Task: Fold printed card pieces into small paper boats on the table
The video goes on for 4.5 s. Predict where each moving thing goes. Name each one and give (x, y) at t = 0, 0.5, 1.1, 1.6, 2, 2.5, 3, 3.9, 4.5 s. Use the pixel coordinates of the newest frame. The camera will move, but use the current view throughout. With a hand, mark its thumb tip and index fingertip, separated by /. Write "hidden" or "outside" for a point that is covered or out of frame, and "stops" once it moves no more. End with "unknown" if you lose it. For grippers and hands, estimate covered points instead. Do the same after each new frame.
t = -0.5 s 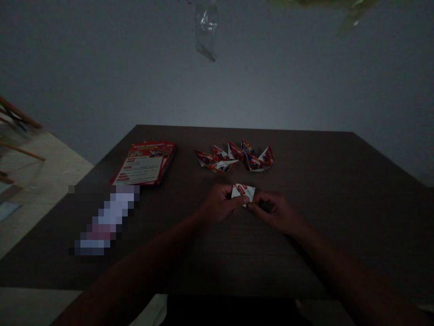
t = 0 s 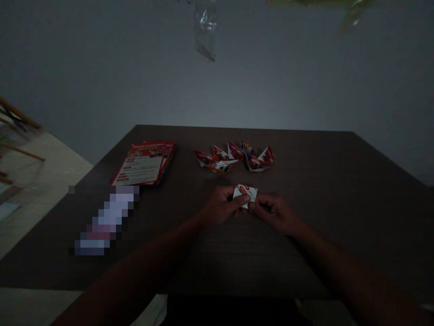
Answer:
folded red and white printed card: (245, 197) (243, 202) (242, 203) (246, 209) (246, 210) (248, 210) (249, 208) (247, 211) (248, 213)
left hand: (251, 199)/(247, 205) (252, 203)/(246, 205) (251, 204)/(243, 208) (253, 211)/(247, 218) (252, 209)/(247, 219) (249, 209)/(245, 221) (251, 205)/(247, 216) (252, 205)/(250, 211) (251, 204)/(251, 208)
right hand: (249, 207)/(251, 216) (249, 213)/(248, 223) (252, 208)/(263, 217) stops

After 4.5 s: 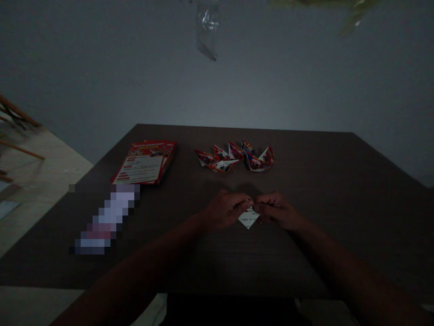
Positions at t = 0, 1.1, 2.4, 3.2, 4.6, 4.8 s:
folded red and white printed card: (249, 214) (253, 214) (250, 217) (249, 202) (248, 211) (248, 213)
left hand: (252, 205)/(252, 209) (253, 208)/(250, 216) (252, 212)/(244, 219) (254, 204)/(253, 204) (250, 212)/(240, 218) (251, 213)/(242, 219)
right hand: (254, 208)/(264, 219) (256, 204)/(266, 214) (252, 204)/(258, 211) (259, 197)/(257, 200) (252, 205)/(253, 209) (250, 206)/(253, 210)

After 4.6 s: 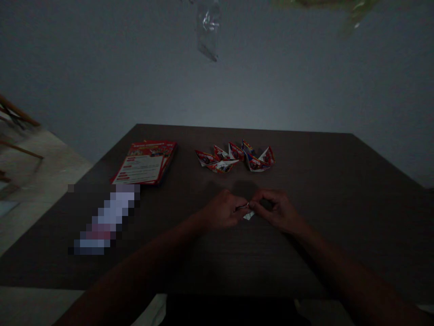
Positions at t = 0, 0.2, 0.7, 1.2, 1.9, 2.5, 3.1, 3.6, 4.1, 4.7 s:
left hand: (250, 212)/(240, 218) (251, 214)/(242, 219) (251, 205)/(248, 207) (252, 207)/(250, 207) (252, 209)/(243, 215) (251, 210)/(241, 216) (254, 210)/(246, 216) (253, 205)/(251, 210) (254, 211)/(245, 217) (252, 213)/(242, 219)
right hand: (252, 205)/(253, 209) (250, 206)/(253, 210) (256, 199)/(255, 198) (256, 199)/(257, 204) (254, 203)/(256, 207) (251, 204)/(253, 207) (254, 201)/(254, 204) (256, 200)/(257, 203) (253, 202)/(256, 206) (249, 204)/(253, 209)

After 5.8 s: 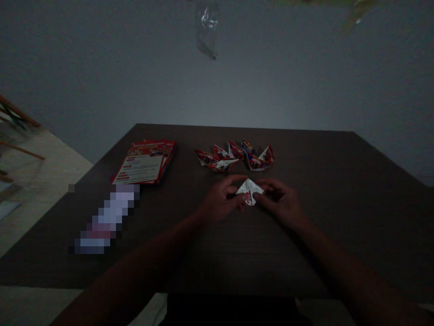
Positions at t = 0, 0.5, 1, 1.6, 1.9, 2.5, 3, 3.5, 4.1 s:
left hand: (249, 198)/(246, 180) (251, 199)/(247, 195) (246, 193)/(247, 193) (243, 193)/(245, 190) (243, 192)/(245, 186) (242, 199)/(245, 178) (249, 201)/(254, 193) (249, 201)/(253, 194) (248, 198)/(250, 196)
right hand: (255, 196)/(254, 185) (253, 199)/(249, 194) (257, 196)/(250, 188) (259, 197)/(253, 193) (263, 188)/(255, 185) (259, 192)/(257, 186) (258, 201)/(253, 195) stops

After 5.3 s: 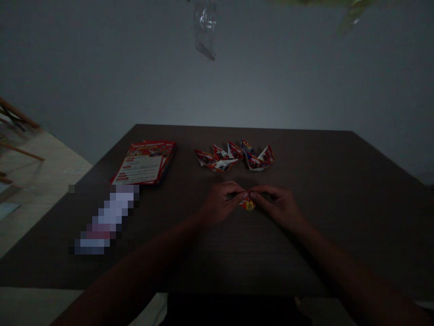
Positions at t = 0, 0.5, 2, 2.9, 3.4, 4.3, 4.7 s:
folded red and white printed card: (248, 200) (248, 200) (243, 187) (241, 190) (241, 190) (240, 191) (238, 194)
left hand: (247, 195)/(248, 198) (243, 189)/(244, 192) (223, 182)/(222, 185) (225, 187)/(226, 181) (232, 196)/(230, 194) (238, 195)/(240, 190) (240, 200)/(243, 194)
right hand: (251, 196)/(248, 195) (256, 191)/(253, 190) (262, 183)/(263, 189) (259, 188)/(262, 186) (257, 196)/(254, 191) (257, 193)/(254, 191) (255, 197)/(252, 196)

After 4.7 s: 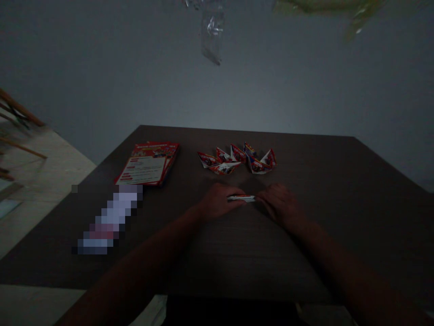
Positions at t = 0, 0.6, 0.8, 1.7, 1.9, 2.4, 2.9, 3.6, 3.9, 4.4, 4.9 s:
folded red and white printed card: (242, 197) (243, 198) (245, 199) (245, 200) (245, 200) (245, 200) (248, 201) (248, 202) stops
left hand: (244, 203)/(247, 198) (243, 203)/(246, 194) (244, 203)/(247, 195) (246, 204)/(247, 194) (247, 206)/(248, 192) (246, 206)/(250, 189) (248, 206)/(252, 188) stops
right hand: (260, 201)/(256, 199) (259, 203)/(255, 200) (258, 205)/(253, 200) (256, 206)/(253, 203) (256, 206)/(252, 203) (254, 206)/(250, 202) (253, 206)/(249, 203) (251, 206)/(247, 203) (251, 206)/(247, 203) (249, 207)/(245, 204) (247, 207)/(243, 203)

